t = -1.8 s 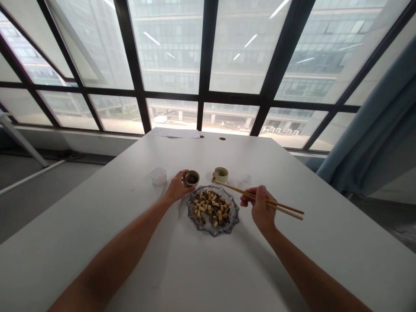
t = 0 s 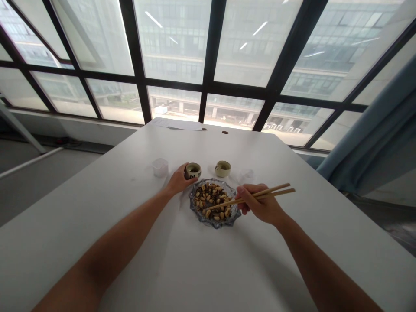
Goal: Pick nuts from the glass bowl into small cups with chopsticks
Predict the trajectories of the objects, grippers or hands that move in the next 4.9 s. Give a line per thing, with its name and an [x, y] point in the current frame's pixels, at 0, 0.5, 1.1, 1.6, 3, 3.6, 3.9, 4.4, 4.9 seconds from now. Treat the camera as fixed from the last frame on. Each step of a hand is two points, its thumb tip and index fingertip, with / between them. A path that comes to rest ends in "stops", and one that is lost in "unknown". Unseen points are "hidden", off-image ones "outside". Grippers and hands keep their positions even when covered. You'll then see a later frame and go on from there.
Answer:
pair of wooden chopsticks: [249, 198] [243, 203] [239, 201] [243, 196] [245, 199] [243, 200] [245, 199] [245, 200] [248, 186]
right hand: [236, 188]/[238, 204] [227, 199]/[232, 214] [226, 196]/[229, 208] [233, 187]/[232, 201] [233, 190]/[234, 205] [229, 194]/[233, 209] [233, 191]/[235, 207] [230, 194]/[235, 209] [251, 173]/[243, 186]

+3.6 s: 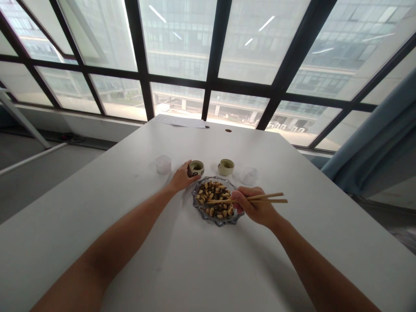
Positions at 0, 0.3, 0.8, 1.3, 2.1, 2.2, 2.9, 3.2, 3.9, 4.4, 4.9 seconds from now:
pair of wooden chopsticks: [247, 199] [249, 198] [249, 199] [251, 185] [252, 194] [252, 193] [255, 193] [256, 192] [256, 192] [260, 197] [256, 196]
small translucent plastic cup: [163, 165] [163, 165] [163, 165] [163, 165] [163, 165] [164, 165] [173, 166] [176, 168] [173, 167] [167, 166] [168, 166]
left hand: [200, 176]/[193, 160] [200, 176]/[192, 160] [200, 176]/[193, 160] [198, 174]/[191, 155] [168, 169]/[155, 156] [168, 170]/[156, 155] [169, 173]/[173, 159] [172, 175]/[176, 160] [173, 173]/[170, 159] [171, 168]/[159, 155] [198, 173]/[199, 156]
right hand: [233, 192]/[236, 207] [236, 189]/[238, 206] [234, 192]/[239, 208] [255, 172]/[247, 184] [259, 181]/[249, 191] [260, 181]/[249, 191] [261, 180]/[252, 190] [263, 180]/[253, 190] [263, 180]/[254, 190] [264, 188]/[252, 192] [261, 185]/[251, 194]

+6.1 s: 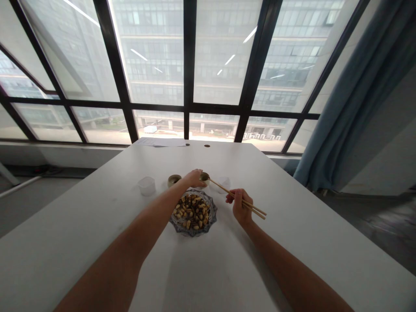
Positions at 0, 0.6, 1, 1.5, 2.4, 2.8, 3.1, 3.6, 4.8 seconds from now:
pair of wooden chopsticks: [237, 198] [229, 197] [237, 192] [221, 200] [226, 199] [232, 197] [228, 198] [229, 195] [229, 202]
left hand: [205, 186]/[204, 172] [203, 190]/[208, 175] [203, 185]/[202, 170] [173, 188]/[174, 182] [155, 185]/[148, 177] [155, 186]/[147, 177] [154, 186]/[146, 178] [156, 187]/[147, 177] [159, 188]/[150, 179]
right hand: [239, 189]/[230, 194] [222, 192]/[221, 195] [232, 179]/[229, 195] [212, 191]/[212, 204] [215, 193]/[217, 204] [223, 187]/[223, 200] [217, 194]/[221, 206] [220, 188]/[222, 200] [236, 190]/[231, 201]

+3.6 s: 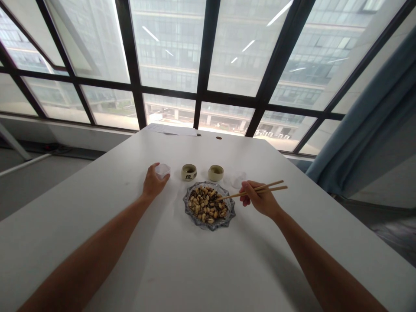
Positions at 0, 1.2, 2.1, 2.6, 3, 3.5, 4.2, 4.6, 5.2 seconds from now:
pair of wooden chopsticks: [252, 192] [245, 198] [251, 199] [252, 221] [252, 218] [252, 212] [253, 212] [250, 203] [253, 207]
right hand: [243, 183]/[241, 195] [255, 187]/[247, 197] [257, 191]/[246, 197] [247, 220]/[237, 215] [248, 214]/[239, 213] [252, 202]/[242, 206] [253, 204]/[242, 207] [257, 192]/[246, 200] [256, 196]/[245, 202]

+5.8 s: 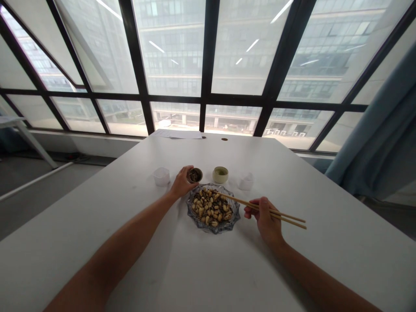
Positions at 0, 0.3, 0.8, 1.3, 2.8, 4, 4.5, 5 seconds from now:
pair of wooden chopsticks: [260, 209] [261, 208] [265, 203] [271, 200] [253, 198] [250, 204] stops
left hand: [198, 183]/[194, 168] [196, 177]/[187, 166] [218, 174]/[212, 160] [222, 184]/[226, 169] [180, 178]/[180, 171] [171, 173]/[160, 164] stops
right hand: [263, 198]/[251, 204] [264, 196]/[252, 203] [271, 192]/[257, 199] [274, 190]/[262, 194] [248, 187]/[245, 197] [279, 190]/[253, 197] [273, 196]/[258, 181] [271, 198]/[260, 179]

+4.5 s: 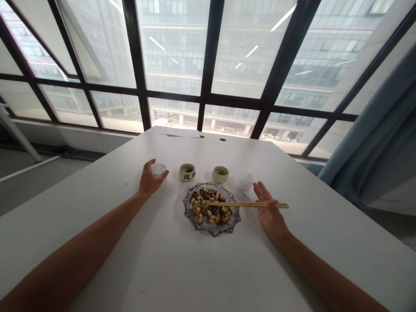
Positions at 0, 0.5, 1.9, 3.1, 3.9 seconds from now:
pair of wooden chopsticks: [246, 205] [247, 205] [256, 211] [252, 198] [253, 211]
right hand: [274, 197]/[257, 182] [272, 200]/[259, 180] [255, 197]/[246, 211] [258, 189]/[253, 198] [253, 202]/[249, 211]

